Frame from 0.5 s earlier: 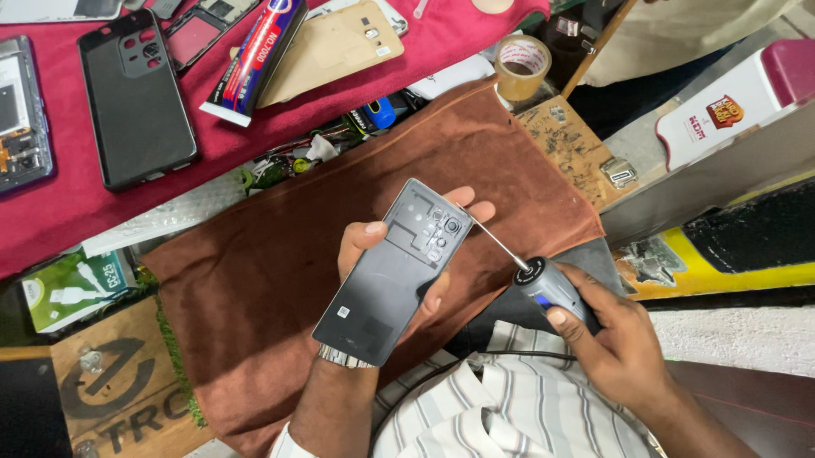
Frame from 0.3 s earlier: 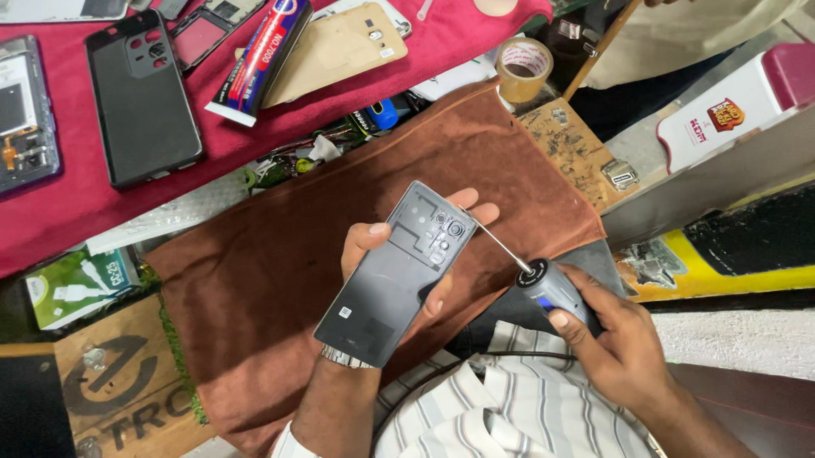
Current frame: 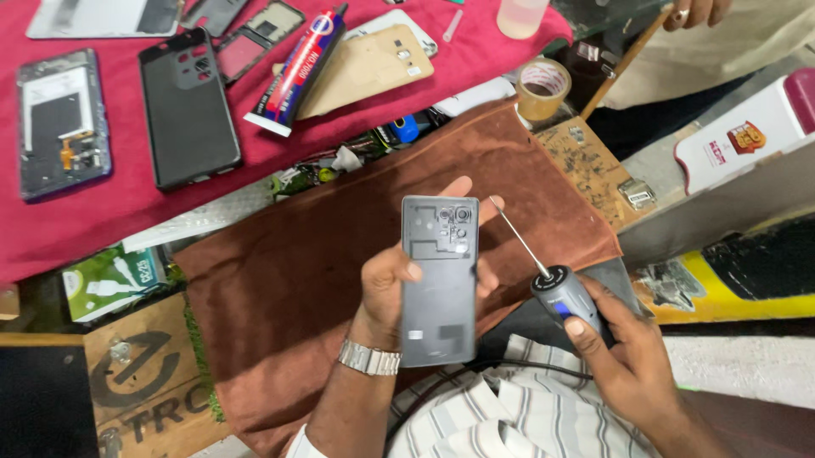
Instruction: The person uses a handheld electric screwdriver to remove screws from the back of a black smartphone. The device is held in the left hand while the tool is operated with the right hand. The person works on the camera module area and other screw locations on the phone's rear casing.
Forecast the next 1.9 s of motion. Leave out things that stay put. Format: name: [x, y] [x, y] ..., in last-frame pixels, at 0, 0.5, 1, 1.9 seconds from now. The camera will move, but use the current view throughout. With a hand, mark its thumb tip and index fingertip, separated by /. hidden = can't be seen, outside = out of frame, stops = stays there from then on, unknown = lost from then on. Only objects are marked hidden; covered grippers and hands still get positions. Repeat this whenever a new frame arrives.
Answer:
black smartphone with exposed back: [439, 280] [450, 284] [459, 285] [412, 274]
left hand: [408, 273]/[469, 184] [421, 284]/[490, 198] [432, 281]/[495, 201] [414, 224]/[434, 195]
right hand: [570, 323]/[573, 281] [562, 323]/[563, 281] [561, 319]/[567, 278] [562, 319]/[553, 277]

